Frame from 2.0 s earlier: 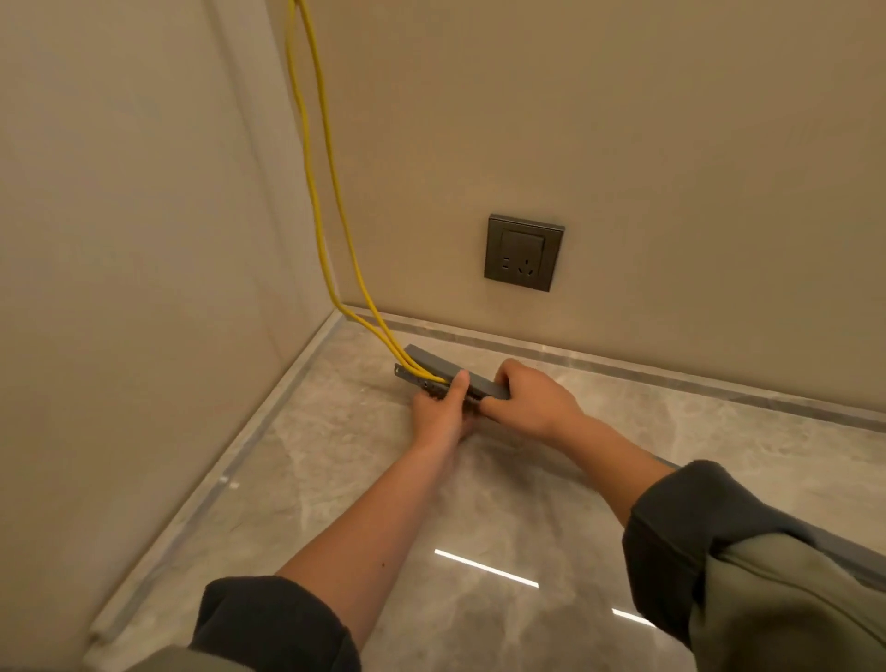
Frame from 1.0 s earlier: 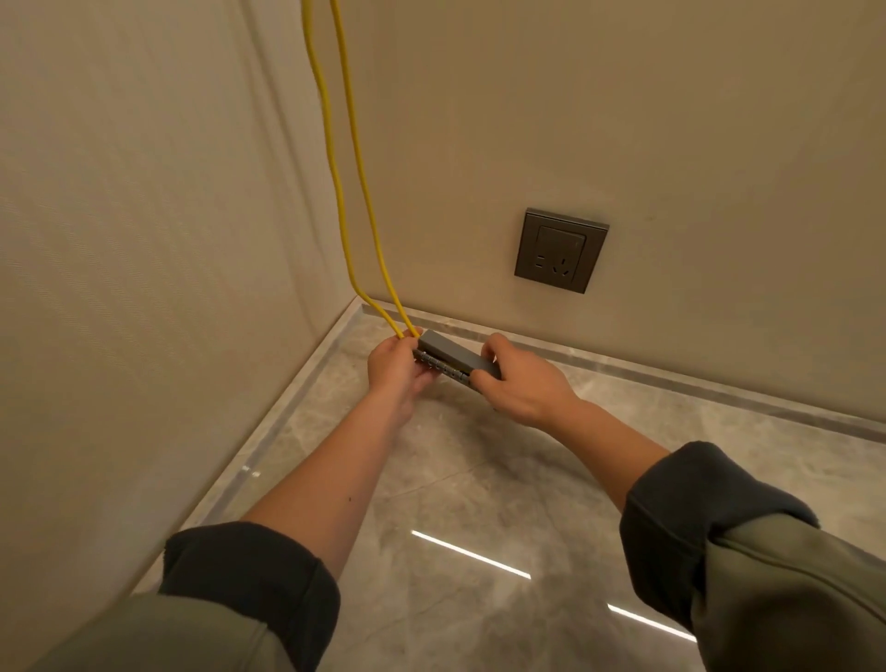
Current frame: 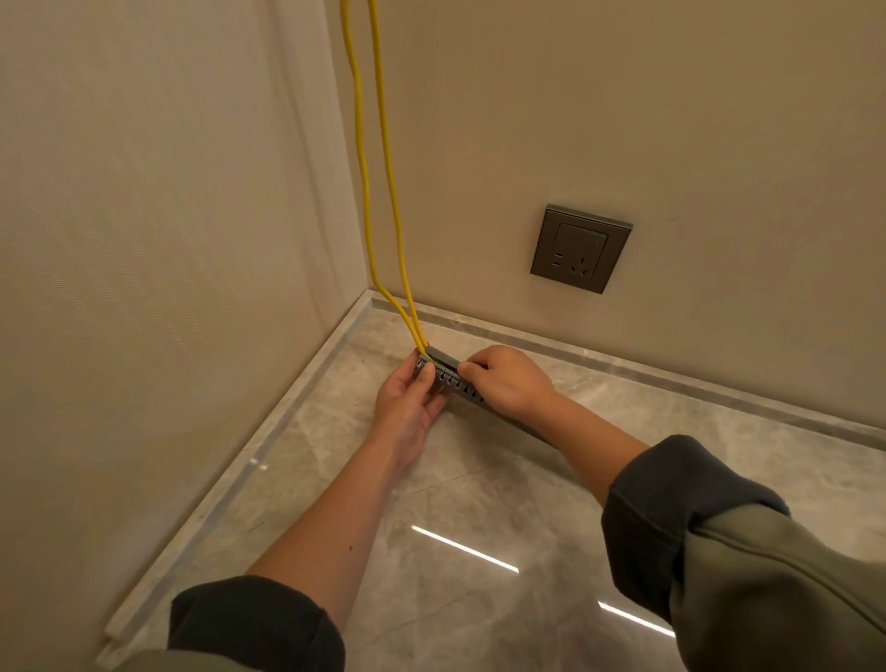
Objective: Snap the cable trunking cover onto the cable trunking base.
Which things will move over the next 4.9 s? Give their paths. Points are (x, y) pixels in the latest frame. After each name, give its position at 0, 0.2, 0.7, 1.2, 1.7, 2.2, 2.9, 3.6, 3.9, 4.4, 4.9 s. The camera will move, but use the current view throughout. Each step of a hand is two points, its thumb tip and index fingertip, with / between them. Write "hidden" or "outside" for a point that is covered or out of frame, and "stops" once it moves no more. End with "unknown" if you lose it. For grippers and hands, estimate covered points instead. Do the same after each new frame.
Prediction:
gray trunking cover: (450, 360) (449, 360) (453, 366) (449, 363) (451, 367) (461, 374) (469, 376) (483, 388) (613, 453) (641, 461) (659, 477)
gray slotted trunking base: (462, 387) (463, 386) (445, 378) (446, 378) (446, 379) (455, 385) (464, 389) (477, 399) (617, 468) (648, 477) (669, 495)
left hand: (434, 366)/(437, 345) (435, 365)/(436, 345) (433, 368)/(428, 344) (435, 365)/(433, 346) (428, 365)/(432, 344) (431, 363)/(439, 347) (424, 361)/(435, 349) (463, 387)/(463, 382) (464, 382)/(462, 378) (485, 391)/(480, 385) (494, 403)/(481, 394)
right hand: (462, 360)/(466, 385) (463, 359)/(473, 390) (454, 372)/(449, 381) (457, 368)/(457, 382) (464, 370)/(453, 379) (446, 385)/(459, 383) (457, 392)/(464, 385) (484, 400)/(466, 385) (483, 395)/(470, 375) (504, 414)/(510, 411) (511, 420)/(517, 422)

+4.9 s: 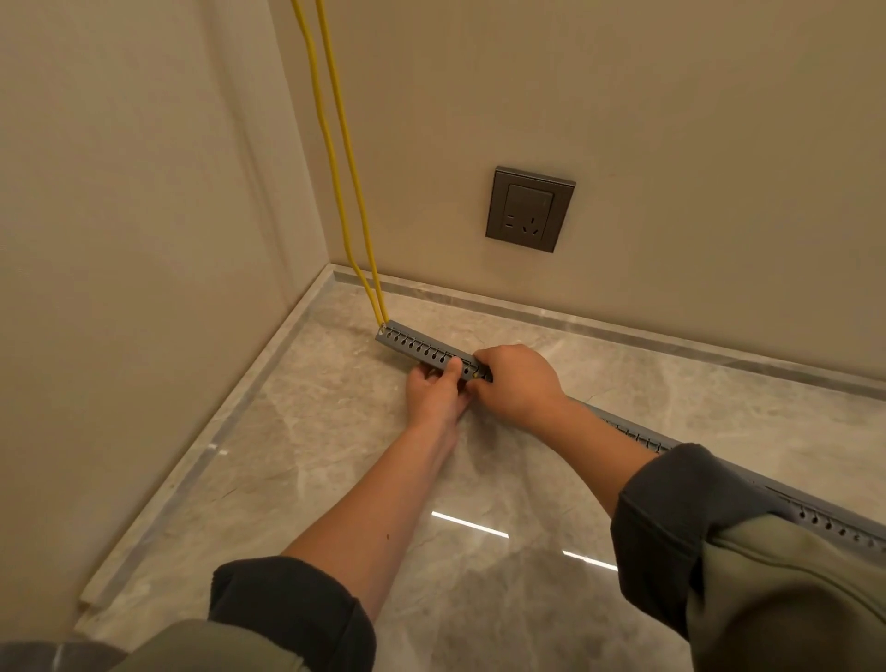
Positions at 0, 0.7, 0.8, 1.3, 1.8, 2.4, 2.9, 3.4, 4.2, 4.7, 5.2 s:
gray trunking cover: (609, 417) (644, 426) (647, 431) (645, 437) (651, 448) (685, 444) (669, 459) (664, 448) (653, 422) (586, 398) (685, 452)
gray slotted trunking base: (619, 432) (654, 445) (662, 451) (651, 454) (650, 463) (686, 460) (667, 473) (662, 462) (651, 434) (580, 411) (678, 468)
left hand: (457, 363)/(445, 356) (458, 356)/(449, 355) (486, 372)/(477, 367) (487, 376)/(472, 372) (488, 368)/(472, 383) (540, 384)/(542, 361) (536, 396)/(538, 383) (535, 389)/(539, 383) (535, 339)/(509, 365) (569, 375)/(553, 376) (599, 438)/(594, 412)
right hand: (473, 376)/(479, 378) (512, 393)/(512, 392) (511, 401)/(513, 401) (513, 395)/(522, 398) (508, 405)/(515, 401) (552, 411)/(556, 404) (550, 403)/(535, 391) (531, 412)/(539, 397) (528, 386)/(545, 397) (578, 425)/(576, 408) (739, 513)/(713, 475)

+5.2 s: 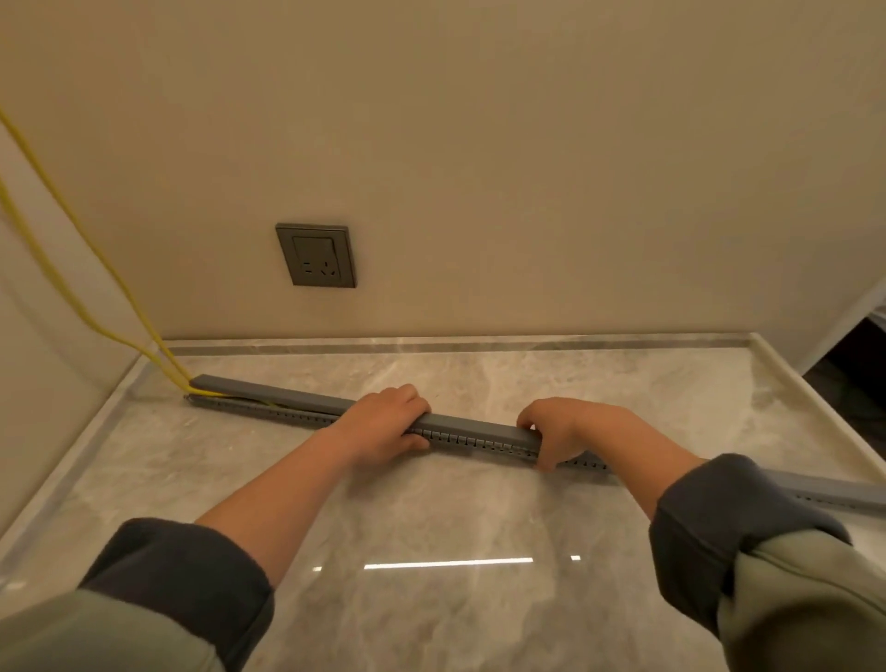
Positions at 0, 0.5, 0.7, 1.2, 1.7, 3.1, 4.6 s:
gray trunking cover: (498, 431) (459, 348) (441, 328) (437, 345) (418, 388) (325, 384) (364, 382)
gray slotted trunking base: (496, 446) (458, 361) (441, 342) (437, 358) (420, 404) (331, 404) (372, 399)
pair of yellow cables: (58, 284) (58, 284) (58, 284) (58, 284) (58, 284) (58, 284) outside
left hand: (428, 439)/(425, 417) (400, 360)/(393, 338) (391, 340)/(382, 321) (400, 362)/(394, 341) (384, 401)/(385, 373) (136, 400)/(152, 336) (186, 399)/(197, 387)
right hand: (541, 469)/(525, 443) (521, 365)/(512, 358) (504, 341)/(495, 333) (511, 357)/(505, 357) (480, 403)/(474, 392) (184, 389)/(190, 386) (245, 391)/(250, 383)

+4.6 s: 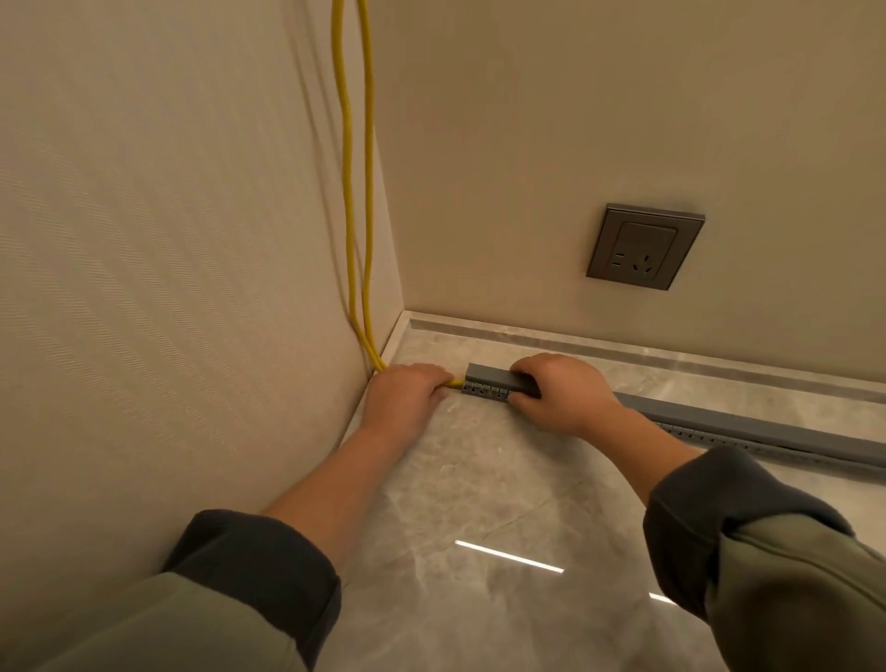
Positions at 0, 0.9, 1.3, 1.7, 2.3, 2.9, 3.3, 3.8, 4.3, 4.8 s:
gray trunking cover: (664, 410) (694, 417) (748, 430) (662, 414) (660, 413) (658, 412) (660, 415) (661, 416) (682, 418) (684, 418)
gray slotted trunking base: (676, 434) (509, 398) (483, 395) (656, 432) (658, 431) (655, 430) (657, 433) (658, 435) (490, 394) (676, 434)
pair of yellow cables: (349, 229) (349, 245) (349, 252) (349, 252) (349, 260) (344, 258) (346, 254) (346, 260) (342, 245) (344, 244)
left hand: (448, 383)/(454, 370) (473, 384)/(471, 360) (472, 384)/(469, 366) (472, 387)/(468, 364) (476, 384)/(480, 362) (462, 386)/(475, 355) (457, 382)/(475, 355) (461, 386)/(479, 356) (477, 385)/(478, 366) (493, 389)/(488, 371)
right hand: (511, 388)/(511, 379) (495, 379)/(499, 377) (494, 384)/(504, 376) (501, 385)/(498, 378) (504, 385)/(500, 369) (503, 387)/(499, 375) (505, 387)/(498, 374) (503, 387)/(492, 370) (508, 386)/(492, 381) (499, 385)/(503, 383)

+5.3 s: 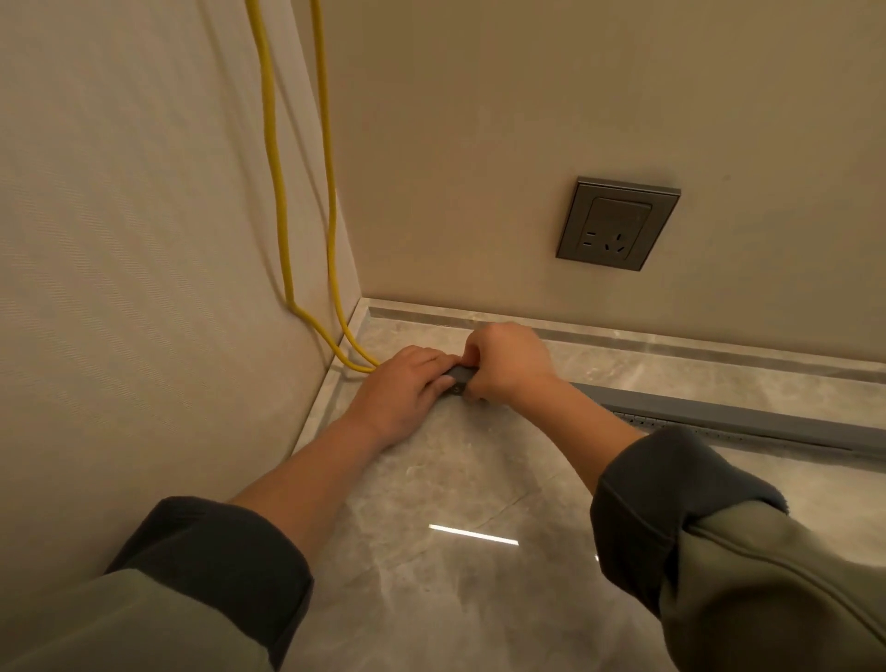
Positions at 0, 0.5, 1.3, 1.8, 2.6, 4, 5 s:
gray trunking cover: (651, 405) (712, 413) (643, 425) (668, 395) (674, 398) (675, 409) (654, 394)
gray slotted trunking base: (645, 423) (506, 399) (737, 467) (673, 414) (677, 416) (674, 425) (654, 410)
left hand: (450, 376)/(460, 358) (454, 382)/(454, 368) (452, 405)/(444, 394) (454, 368)/(432, 369) (455, 373)/(450, 355) (453, 379)/(450, 365) (448, 362)/(449, 367)
right hand: (468, 380)/(467, 368) (463, 399)/(470, 371) (453, 373)/(461, 395) (457, 373)/(464, 367) (468, 351)/(459, 348) (469, 377)/(447, 354) (468, 374)/(462, 367)

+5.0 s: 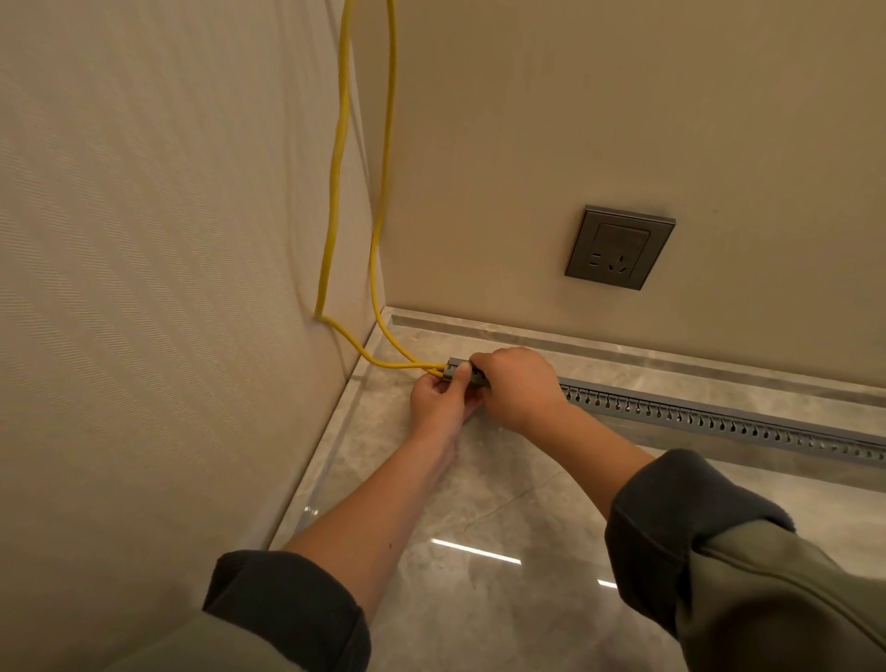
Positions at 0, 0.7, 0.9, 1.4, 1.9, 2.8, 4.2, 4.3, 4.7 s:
gray trunking cover: (651, 399) (669, 410) (661, 413) (654, 431) (663, 426) (663, 444) (752, 457) stops
gray slotted trunking base: (651, 414) (665, 424) (659, 427) (650, 446) (661, 440) (662, 460) (753, 474) (761, 481) (752, 480)
left hand: (463, 366)/(463, 371) (458, 363)/(456, 370) (449, 346)/(447, 364) (420, 367)/(434, 379) (422, 341)/(438, 362) (439, 364)/(459, 385) (522, 367)/(541, 396) (528, 374)/(541, 403) (522, 386)/(544, 409)
right hand: (481, 376)/(476, 370) (507, 390)/(511, 385) (485, 395)/(496, 390) (469, 407)/(490, 415) (491, 413)/(509, 403) (502, 410)/(479, 401) (590, 445)/(605, 443) (592, 447)/(602, 443) (600, 445)/(604, 432)

